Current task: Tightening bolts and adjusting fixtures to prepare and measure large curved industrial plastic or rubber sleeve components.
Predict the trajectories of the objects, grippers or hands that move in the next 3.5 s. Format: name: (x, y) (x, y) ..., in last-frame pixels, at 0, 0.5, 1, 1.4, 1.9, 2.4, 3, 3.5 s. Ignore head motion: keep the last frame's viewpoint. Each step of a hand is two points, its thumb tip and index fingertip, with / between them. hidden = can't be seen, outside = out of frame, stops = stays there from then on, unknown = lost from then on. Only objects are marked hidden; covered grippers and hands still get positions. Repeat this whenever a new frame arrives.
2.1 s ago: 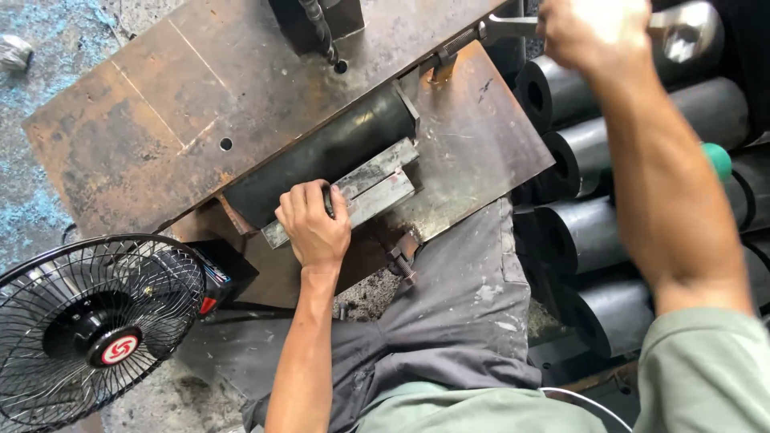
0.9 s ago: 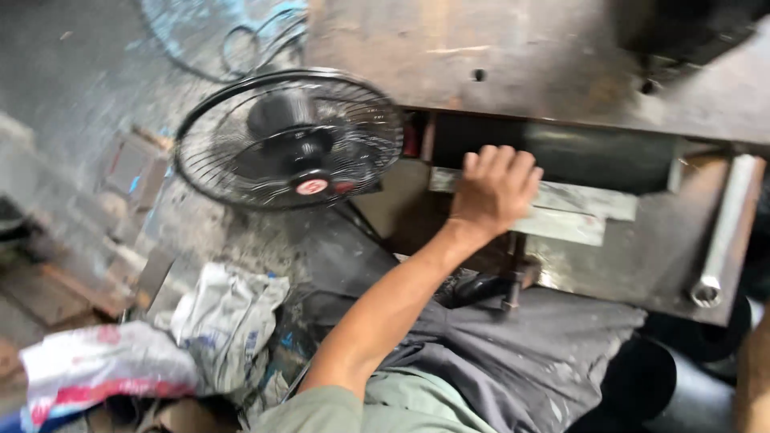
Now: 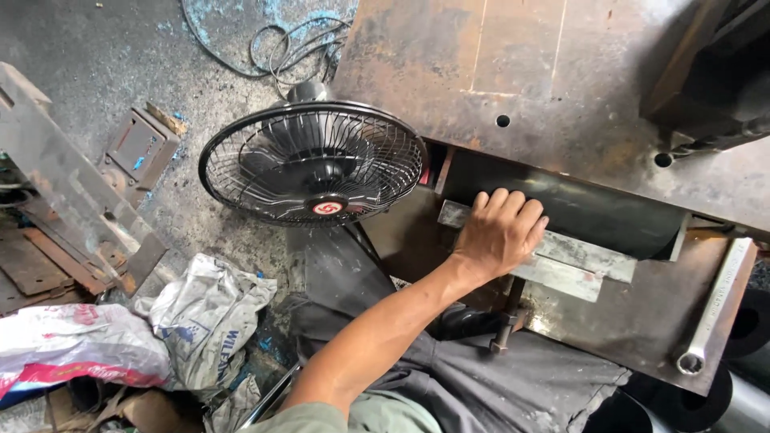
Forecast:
dark steel hex bolt: (716, 231) (730, 230) (745, 238) (762, 236) outside (752, 237) (764, 239) (744, 235)

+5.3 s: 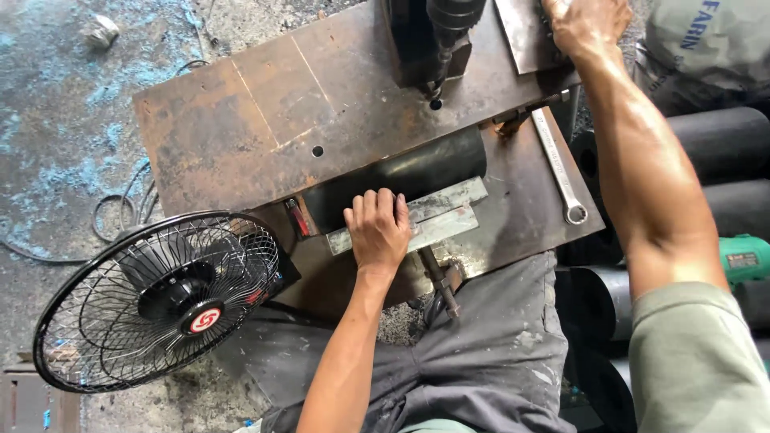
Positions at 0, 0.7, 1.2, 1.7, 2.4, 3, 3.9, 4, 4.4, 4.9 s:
silver combination wrench: (556, 162) (556, 162) (556, 160) (615, 281) (571, 293) (550, 282) (480, 394) (456, 397) (380, 385) (502, 364)
steel plate with square tube: (538, 31) (580, 34) (580, 34) (580, 34) (580, 34) (580, 34) (580, 34) (580, 34) (580, 34) hidden
dark steel clamping bolt: (440, 284) (440, 284) (440, 284) (440, 284) (440, 284) (428, 273) (440, 279) (437, 277) (443, 285) (440, 258)
left hand: (402, 195)/(390, 203) (404, 191)/(392, 201) (387, 259)/(372, 253) (400, 289)/(425, 286) (432, 294)/(448, 294) (433, 285)/(452, 282) (453, 278)/(461, 283) (452, 277)/(460, 281) (450, 274)/(469, 286) (413, 277)/(459, 281)
right hand: outside (569, 82)/(564, 91) (556, 214)/(582, 201) (718, 301)/(705, 307) (655, 280)/(643, 292) (644, 252)/(632, 279) outside outside outside/(310, 427) outside/(544, 384)

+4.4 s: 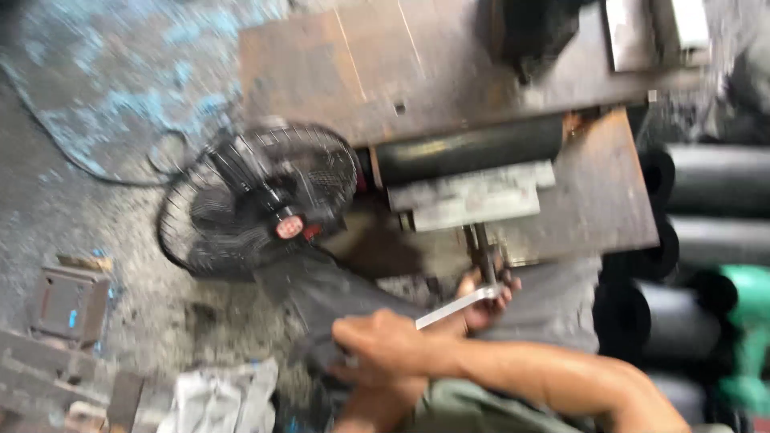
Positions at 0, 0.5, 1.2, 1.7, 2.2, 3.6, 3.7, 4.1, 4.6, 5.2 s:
silver combination wrench: (423, 321) (555, 289) (608, 276) (536, 312) (413, 311) (556, 303) (501, 311) (411, 311) (616, 282) (616, 288)
dark steel clamping bolt: (484, 259) (482, 237) (475, 244) (476, 247) (482, 243) (474, 245) stops
left hand: (486, 261)/(504, 273) (453, 252)/(498, 261) (469, 256)/(499, 259) (473, 260)/(496, 266) (460, 254)/(501, 264) (467, 263)/(494, 264) (465, 262)/(493, 264) (455, 258)/(492, 264) (463, 258)/(494, 263) (467, 258)/(497, 261)
right hand: (338, 376)/(355, 345) (592, 355)/(591, 315) (728, 247)/(705, 279) (556, 383)/(568, 373) (342, 361)/(343, 342) (640, 332)/(627, 331) (508, 402)/(509, 367) (336, 365)/(342, 341) (720, 301)/(732, 321) (730, 295)/(732, 318)

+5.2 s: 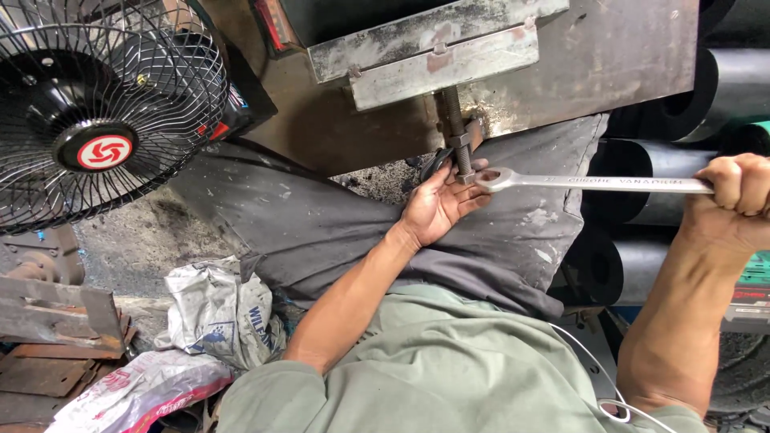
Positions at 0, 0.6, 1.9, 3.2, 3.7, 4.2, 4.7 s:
silver combination wrench: (626, 183) (587, 231) (663, 175) (656, 199) (636, 188) (622, 169) (606, 158)
left hand: (446, 160)/(482, 161) (448, 160)/(485, 162) (480, 149)/(463, 179) (456, 160)/(482, 157) stops
right hand: outside/(761, 220) (767, 276)/(685, 268) (729, 229)/(720, 230) (760, 171)/(705, 198) (730, 162)/(679, 177) (713, 136)/(660, 170) (675, 122)/(634, 152)

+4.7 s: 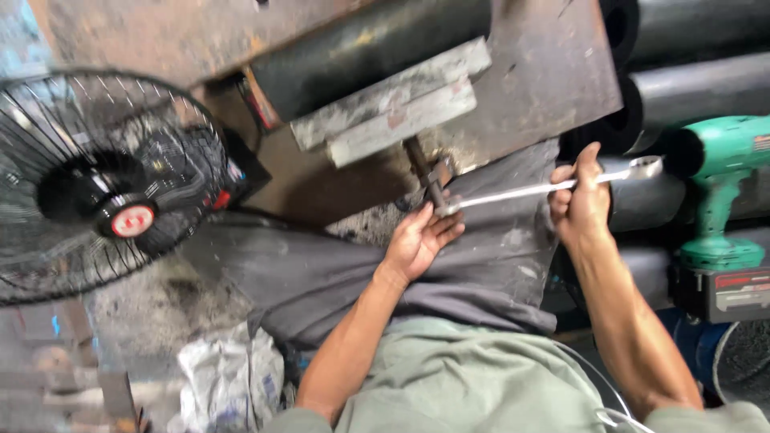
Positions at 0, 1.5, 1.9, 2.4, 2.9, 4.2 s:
silver combination wrench: (551, 186) (688, 185) (574, 213) (601, 159) outside hidden
dark steel clamping bolt: (427, 176) (435, 191) (431, 194) (432, 194) (428, 201) (425, 188)
left hand: (427, 209)/(446, 199) (444, 202)/(454, 207) (432, 215)/(453, 212) (431, 215)/(457, 225) (427, 220)/(449, 225) (386, 160)/(386, 78)
right hand: (598, 150)/(573, 178) (635, 206)/(616, 191) (613, 274)/(610, 247) (622, 227)/(597, 239) outside (446, 216)/(440, 201)

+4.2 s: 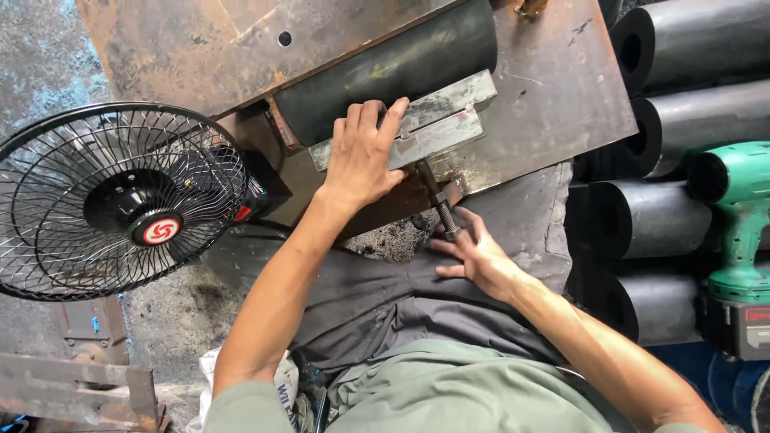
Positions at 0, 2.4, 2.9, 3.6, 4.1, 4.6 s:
black rubber sleeve: (387, 72) (387, 72) (387, 72) (396, 79) (598, 81) (675, 80)
grey metal tube clamp block: (407, 126) hidden outside stops
right hand: (459, 229)/(454, 215) (467, 224)/(448, 232) (453, 233)/(456, 219) (465, 49)/(477, 44) (674, 98)/(669, 91) (765, 87)/(720, 104)

